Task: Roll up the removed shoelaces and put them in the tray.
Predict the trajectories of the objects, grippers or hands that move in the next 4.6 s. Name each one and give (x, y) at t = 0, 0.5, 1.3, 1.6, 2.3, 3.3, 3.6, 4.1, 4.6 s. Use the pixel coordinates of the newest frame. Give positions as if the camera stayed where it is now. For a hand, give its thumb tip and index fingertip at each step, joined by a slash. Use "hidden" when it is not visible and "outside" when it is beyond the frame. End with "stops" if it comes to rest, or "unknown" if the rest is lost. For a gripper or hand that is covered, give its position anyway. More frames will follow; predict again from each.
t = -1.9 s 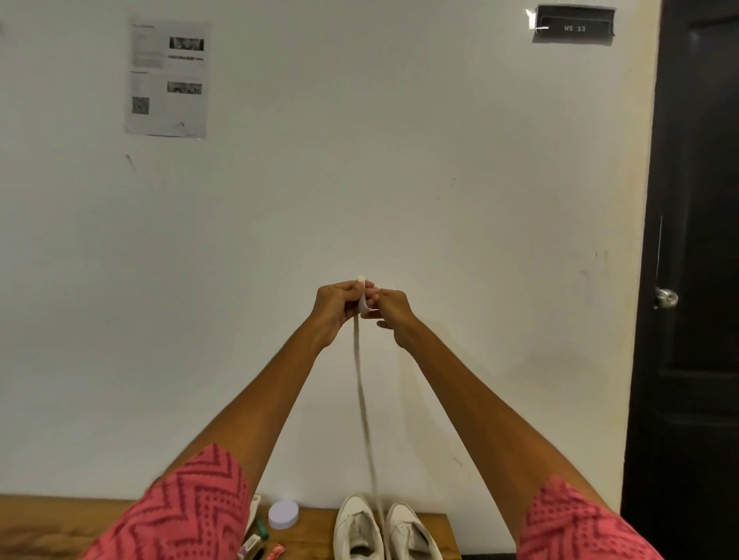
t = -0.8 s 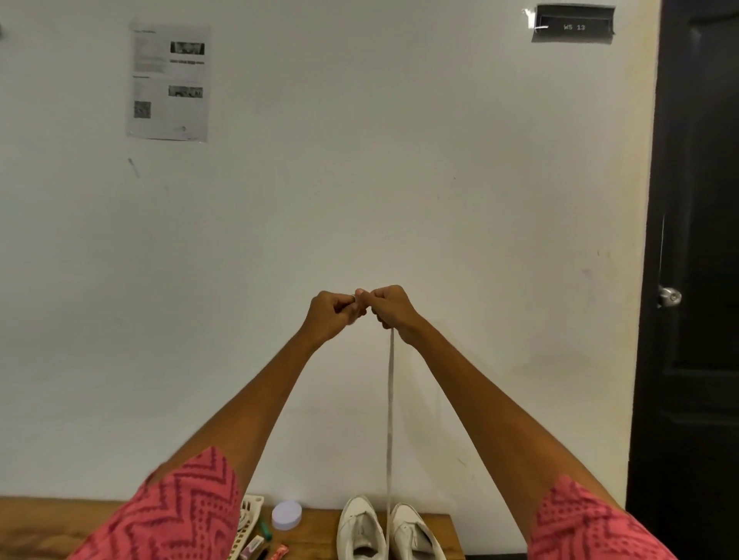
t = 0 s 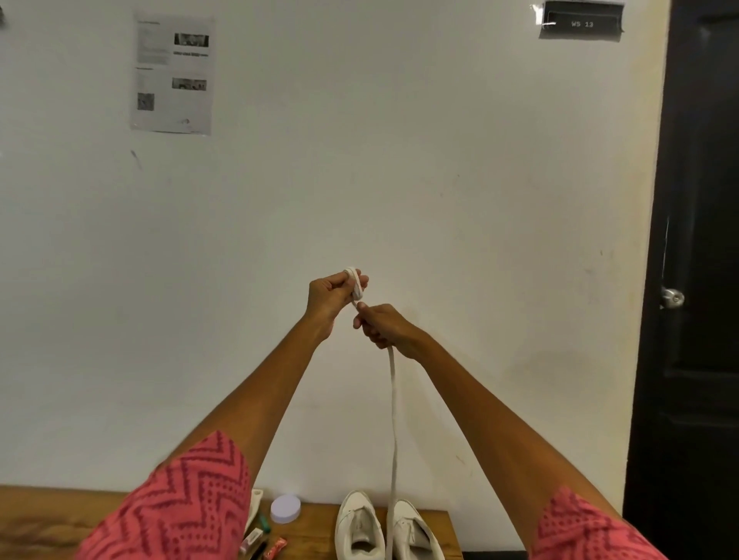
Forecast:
thick off-white shoelace: (354, 286) (371, 334) (356, 295) (366, 319) (350, 294) (353, 304) (358, 319) (349, 313) (360, 339)
left hand: (354, 282)/(359, 276) (377, 322)/(379, 332) (353, 287)/(360, 284) (365, 323)/(363, 333) (351, 298)/(357, 289) (353, 307)/(356, 297) (357, 338)/(358, 324) (344, 305)/(348, 304) (359, 348)/(361, 348)
right hand: (359, 300)/(357, 330) (376, 286)/(382, 307) (363, 315)/(362, 334) (375, 297)/(375, 314) (362, 317)/(363, 338) (366, 325)/(357, 339) (364, 321)/(369, 335) (365, 357)/(366, 363) (365, 343)/(365, 350)

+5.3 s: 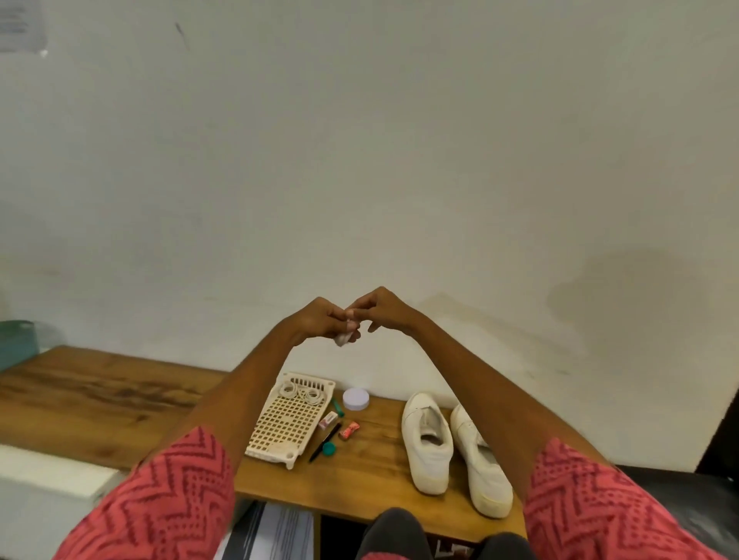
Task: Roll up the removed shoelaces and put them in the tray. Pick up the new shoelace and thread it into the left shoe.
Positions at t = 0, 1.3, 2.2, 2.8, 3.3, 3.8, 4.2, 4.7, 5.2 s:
thick off-white shoelace: (345, 334) (257, 440) stops
thin white shoelace: (312, 395) (312, 395) (312, 395) (312, 395) (312, 395) (312, 395) (304, 398) (310, 387) (354, 369)
left hand: (352, 329)/(355, 329) (256, 436)/(256, 433) (259, 445)/(254, 434) (276, 431)/(272, 421) (318, 429)/(313, 428) (296, 419)/(288, 413) (294, 431)/(286, 412) (295, 428)/(283, 413) (336, 358)/(339, 372)
right hand: (352, 315)/(348, 316) (264, 430)/(267, 437) (280, 438)/(280, 444) (300, 419)/(301, 425) (358, 412)/(357, 417) (324, 414)/(321, 414) (308, 398)/(303, 392) (312, 389)/(310, 382) (354, 375)/(355, 362)

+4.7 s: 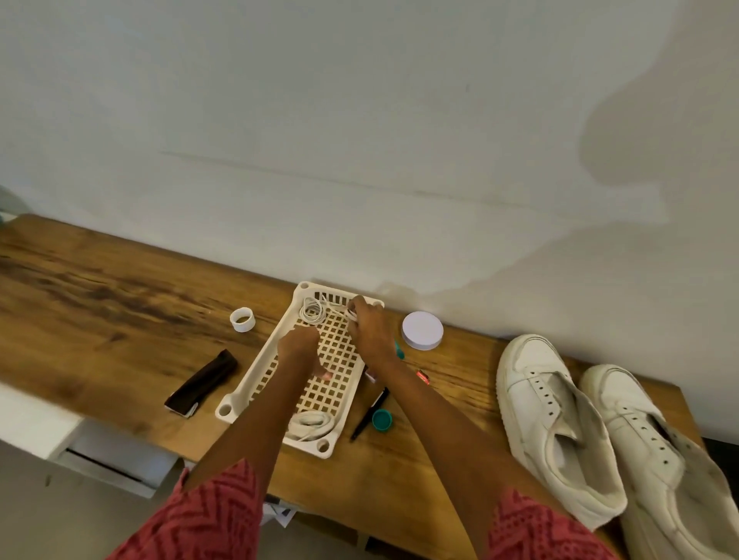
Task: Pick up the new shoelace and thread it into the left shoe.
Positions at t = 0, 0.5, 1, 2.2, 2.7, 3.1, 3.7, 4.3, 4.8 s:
thin white shoelace: (351, 314) (443, 335) (614, 389) outside (658, 234) (707, 343) outside (559, 495) (555, 463)
white left sneaker: (558, 427) (558, 427) (558, 427) (558, 427) (558, 427) (558, 427) (558, 427) (558, 427) (551, 444)
left hand: (330, 372)/(312, 344) (405, 307)/(408, 329) (591, 384)/(561, 348) (550, 365)/(537, 360) (435, 222)/(443, 208) (504, 333)/(503, 297) outside (523, 382)/(539, 398) (563, 380)/(537, 370)
right hand: (354, 318)/(352, 306) (442, 346)/(444, 317) (641, 403)/(637, 344) outside unknown

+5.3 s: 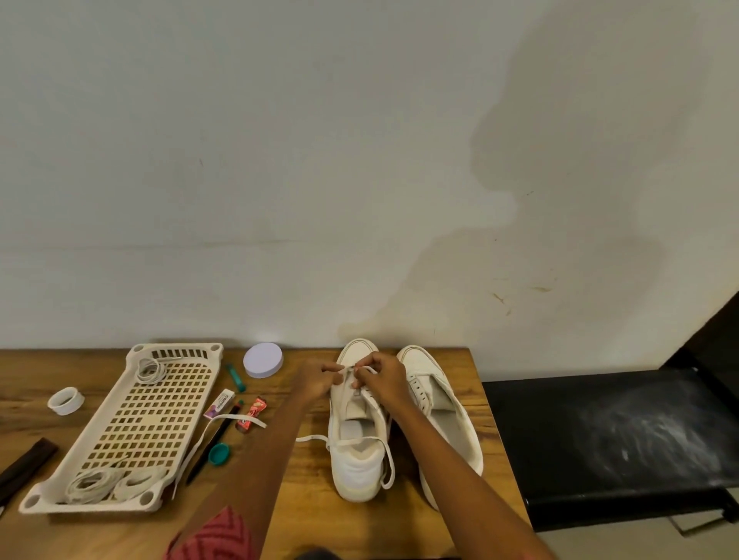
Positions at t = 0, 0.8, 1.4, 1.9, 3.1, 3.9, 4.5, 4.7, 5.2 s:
thin white shoelace: (352, 441) (349, 444) (348, 443) (351, 443) (317, 361) (332, 358) (309, 385) (294, 401) (310, 399)
left hand: (337, 379)/(339, 369) (339, 382)/(342, 373) (346, 372)/(346, 373) (344, 368)/(350, 368) (142, 258)/(155, 260) (304, 333)/(299, 341) (263, 361)/(259, 363) (276, 365)/(271, 363) (263, 356)/(264, 350)
right hand: (360, 372)/(357, 372) (357, 375)/(356, 381) (353, 376)/(350, 376) (361, 375)/(355, 375) (339, 375)/(355, 376) (347, 380)/(356, 381) (344, 378)/(357, 364) (301, 415)/(304, 404) (292, 480)/(298, 461)

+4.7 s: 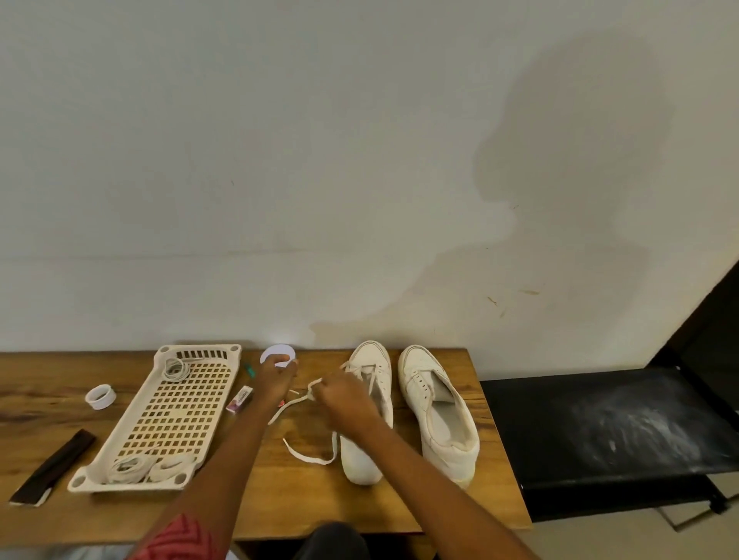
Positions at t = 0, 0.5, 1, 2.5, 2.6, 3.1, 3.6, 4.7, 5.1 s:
thin white shoelace: (309, 394) (324, 391) (308, 420) (296, 417) (304, 415) (320, 413) (323, 414) (320, 401) (313, 392)
left hand: (293, 361)/(288, 360) (283, 352)/(283, 347) (273, 369)/(274, 362) (362, 361)/(368, 359) (362, 361)/(369, 360) (372, 368)/(373, 374) (374, 361)/(374, 366) (366, 363)/(367, 357) (370, 365)/(363, 359)
right hand: (317, 404)/(319, 395) (309, 463)/(313, 447) (314, 379)/(313, 394) (375, 367)/(379, 367) (377, 364)/(378, 365) (382, 366)/(380, 363) (383, 365)/(380, 363) (373, 363)/(374, 369) (374, 365)/(374, 368)

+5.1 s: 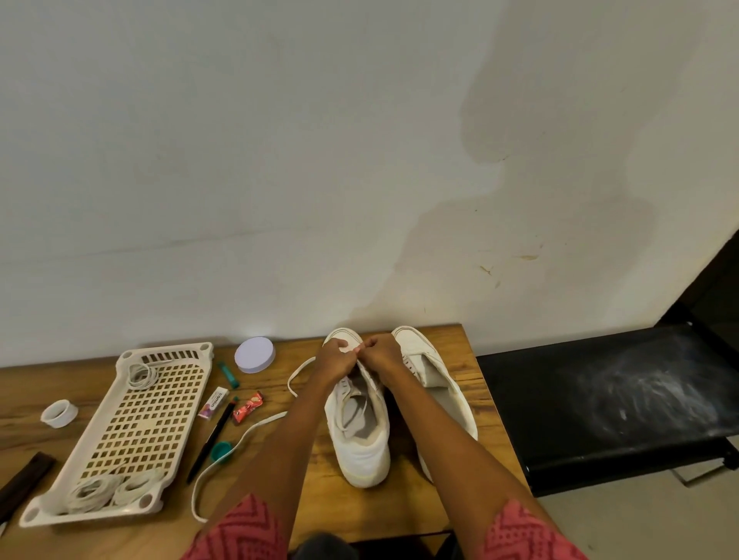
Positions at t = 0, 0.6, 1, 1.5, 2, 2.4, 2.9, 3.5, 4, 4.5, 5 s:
thin white shoelace: (291, 389) (385, 318) (296, 396) (376, 335) (295, 404) (290, 412) (293, 411) (289, 415) (295, 335) (312, 361) (363, 392)
white left sneaker: (357, 411) (355, 412) (357, 414) (356, 414) (344, 435) (344, 435) (344, 435) (344, 435) (344, 435) (344, 435) (358, 417)
left hand: (353, 353)/(347, 346) (351, 348)/(347, 347) (364, 356)/(348, 349) (358, 357)/(344, 346) (265, 463)/(268, 457) (230, 518)/(241, 507) (243, 508)/(242, 487) (275, 307)/(278, 299) (276, 84)/(269, 78) (318, 193)/(319, 179) (354, 356)/(340, 348)
right hand: (357, 353)/(356, 357) (475, 199)/(468, 196) (364, 357)/(362, 355) (397, 317)/(400, 317) (363, 353)/(360, 348) (329, 384)/(328, 393) (345, 351)/(340, 354) (327, 290)/(318, 290) (341, 143)/(332, 143) (379, 148)/(367, 153) (370, 332)/(390, 350)

